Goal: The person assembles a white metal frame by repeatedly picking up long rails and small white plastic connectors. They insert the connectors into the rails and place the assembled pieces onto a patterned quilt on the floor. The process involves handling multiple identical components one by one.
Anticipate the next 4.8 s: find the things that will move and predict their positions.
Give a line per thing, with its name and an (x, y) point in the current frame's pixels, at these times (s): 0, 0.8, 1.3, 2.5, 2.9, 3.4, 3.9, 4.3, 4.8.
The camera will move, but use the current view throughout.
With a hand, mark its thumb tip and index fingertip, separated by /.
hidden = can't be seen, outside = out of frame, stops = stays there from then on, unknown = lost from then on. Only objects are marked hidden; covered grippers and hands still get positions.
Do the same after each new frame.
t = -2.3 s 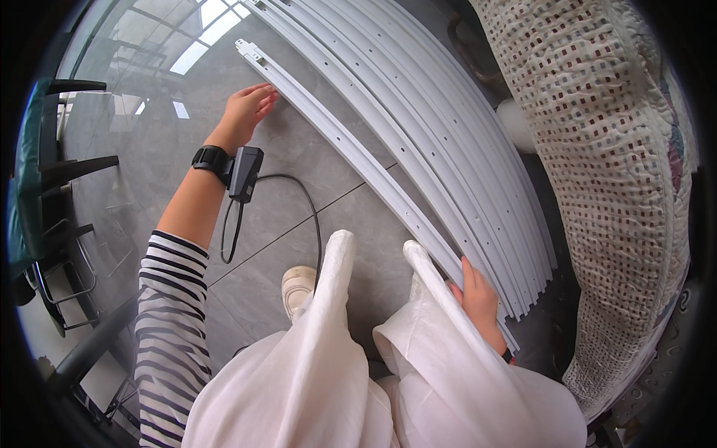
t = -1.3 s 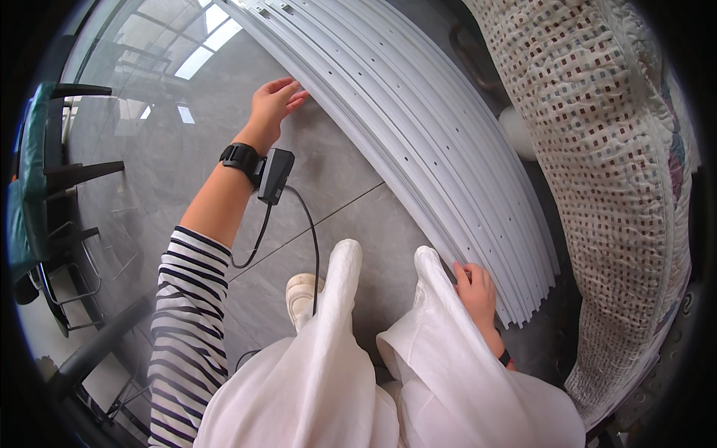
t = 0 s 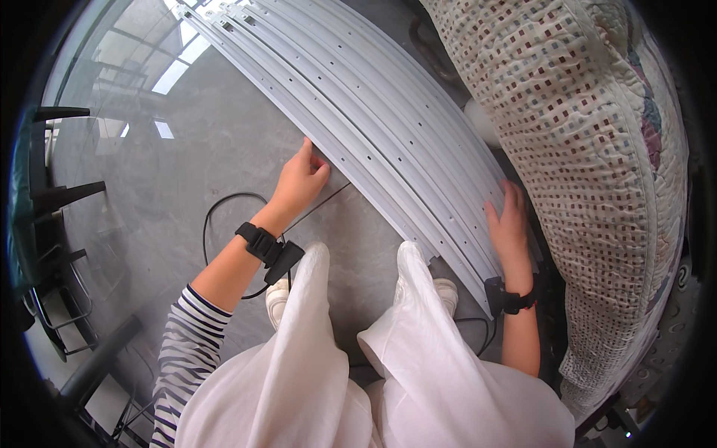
long white rail: (342, 162) (286, 117) stops
long white rail: hidden (427, 102) (423, 114) (325, 243) hidden hidden outside outside outside
left hand: (324, 166)/(317, 137) (291, 154)/(282, 133) (290, 39)/(295, 12) (141, 87)/(124, 104) unknown
right hand: (487, 204)/(499, 183) (482, 194)/(493, 181) (483, 192)/(489, 183) (525, 382)/(528, 376) unknown

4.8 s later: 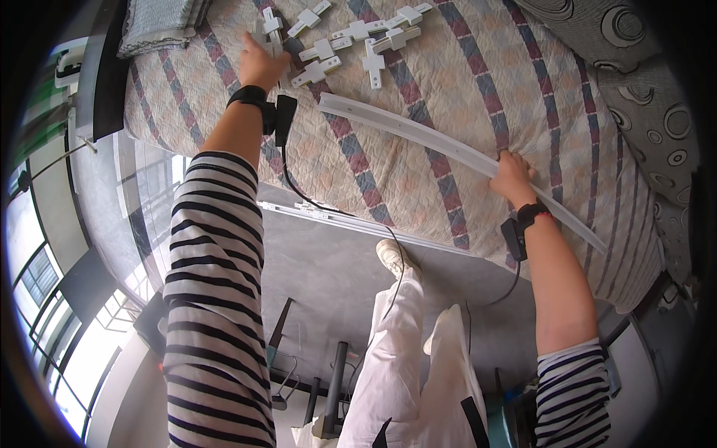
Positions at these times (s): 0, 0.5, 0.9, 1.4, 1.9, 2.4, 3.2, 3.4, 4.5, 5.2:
long white rail: (470, 156) (476, 156) (483, 141) (495, 147) (468, 148) (470, 154) (474, 151) (470, 148) (480, 141) (462, 158)
bunch of white plastic connectors: (274, 43) (298, 186) (362, 232) (376, 212) stops
bunch of white plastic connectors: (338, 56) (338, 56) (338, 56) (338, 56) (338, 56) (352, 48) (347, 52) (297, 96) (358, 209) (358, 209)
left hand: (289, 57)/(242, 35) (293, 184)/(277, 172) (360, 228)/(346, 226) (375, 218)/(358, 213) (281, 115)/(247, 105) (349, 71)/(345, 27) (353, 52)/(327, 34) (315, 86)/(292, 74) (351, 217)/(336, 217) (334, 24)/(310, 9)
right hand: (496, 181)/(501, 163) (499, 178)/(503, 161) (507, 172)/(514, 150) (512, 168)/(512, 152) (502, 181)/(507, 163) (496, 179)/(501, 162) (500, 177)/(503, 159) (503, 178)/(506, 160) (508, 174)/(515, 156) (498, 184)/(502, 167)

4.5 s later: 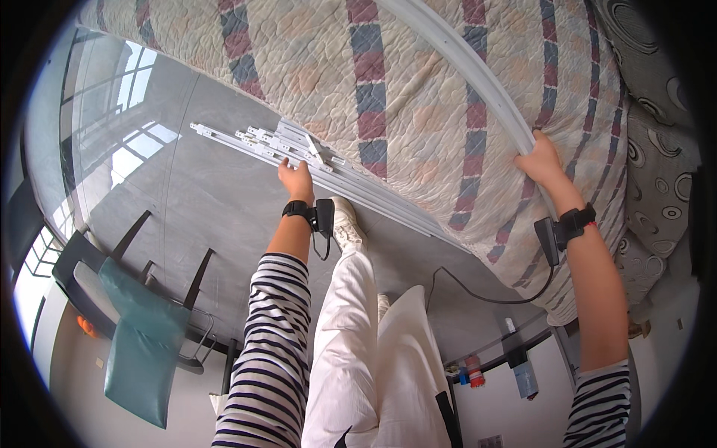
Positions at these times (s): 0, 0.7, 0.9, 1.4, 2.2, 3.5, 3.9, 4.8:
long white rail: (506, 112) (476, 123) (486, 133) (492, 139) (511, 114) (402, 227) (403, 188) (405, 223)
bunch of white plastic connectors: hidden outside outside outside (281, 277) (327, 225) (345, 190) (350, 199)
left hand: (303, 159)/(284, 157) outside outside outside (283, 266)/(275, 244) (333, 222)/(322, 208) (351, 183)/(358, 173) (357, 184)/(369, 179)
right hand: (517, 159)/(527, 143) (503, 166)/(510, 149) (500, 165)/(508, 148) (494, 161)/(504, 143) (512, 144)/(510, 128) (426, 256)/(431, 250) (425, 229)/(429, 224) (419, 241)/(424, 236)

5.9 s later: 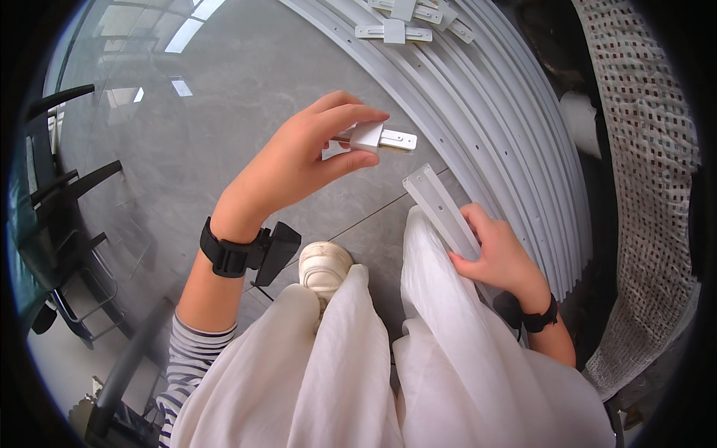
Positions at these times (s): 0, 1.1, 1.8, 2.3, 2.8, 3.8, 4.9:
long white rail: (459, 235) (446, 262) (435, 242) (422, 196) (410, 134) stops
white plastic connector: (367, 138) (381, 177) (381, 185) (326, 99) hidden hidden hidden
white plastic connector: (393, 32) (393, 32) (393, 32) (393, 32) (393, 32) (394, 41) (377, 65)
left hand: (375, 157)/(379, 130) (389, 203)/(373, 178) (393, 197)/(362, 168) (377, 135)/(367, 133) (259, 35)/(253, 26) (387, 56)/(391, 24) (380, 81)/(375, 51)
right hand: (454, 254)/(461, 223) (432, 278)/(437, 249) (419, 253)/(425, 226) (414, 202)/(419, 155) (468, 212)/(472, 187) (476, 192)/(485, 183) (533, 125)/(540, 111)

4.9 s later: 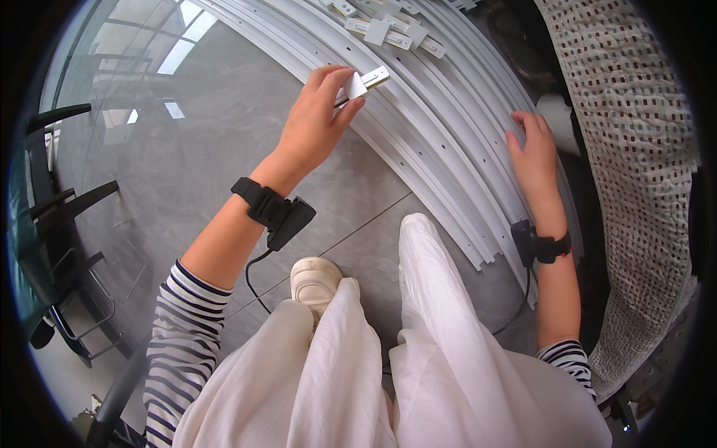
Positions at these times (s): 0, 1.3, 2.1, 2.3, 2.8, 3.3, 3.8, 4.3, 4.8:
long white rail: (504, 106) (502, 102) (429, 196) (455, 224) (461, 249) (452, 250) (439, 259) (432, 268) (429, 269)
white plastic connector: (354, 86) (318, 67) (296, 73) (385, 136) (381, 186) (383, 206) (392, 217) (389, 235) (395, 246)
left hand: (359, 101)/(353, 73) (317, 74)/(321, 60) (287, 71)/(305, 64) (379, 150)/(383, 125) (373, 209)/(390, 168) (395, 189)/(381, 199) (410, 202)/(371, 201) (408, 218)/(373, 220) (409, 232)/(380, 231)
right hand: (510, 131)/(516, 117) (519, 145)/(527, 136) (482, 271)/(489, 249) (456, 253)/(465, 225) (437, 259)/(450, 231) (426, 259)/(439, 228) (414, 265)/(428, 231) (409, 273)/(420, 240) (405, 273)/(417, 239)

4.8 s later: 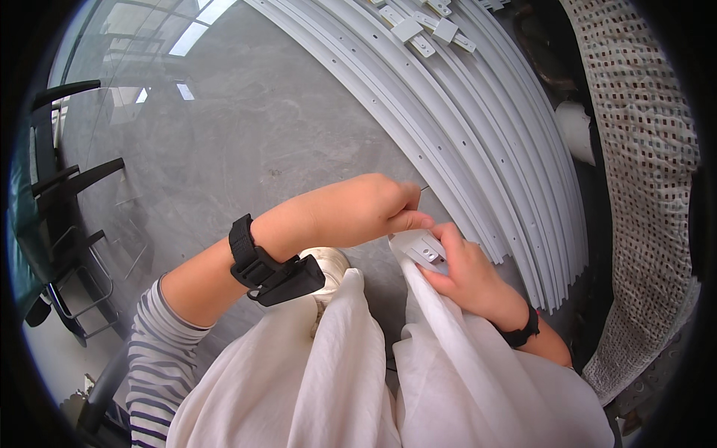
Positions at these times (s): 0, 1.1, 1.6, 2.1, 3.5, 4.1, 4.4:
long white rail: (441, 265) (435, 181) (409, 136) (394, 129) (439, 176) (435, 161) (434, 195)
white plastic connector: (412, 240) (298, 40) hidden hidden (298, 24) (311, 29) (287, 40)
left hand: (427, 226)/(396, 223) (309, 52)/(310, 58) (366, 133)/(373, 93) (376, 159)/(399, 120) (319, 80)/(294, 62) (295, 35)/(279, 13) (270, 12)/(280, 6)
right hand: (417, 268)/(431, 234) (449, 224)/(460, 186) (460, 221)/(464, 204) (517, 174)/(529, 150) (481, 257)/(494, 246) (442, 201)/(455, 184) (451, 240)/(465, 217)

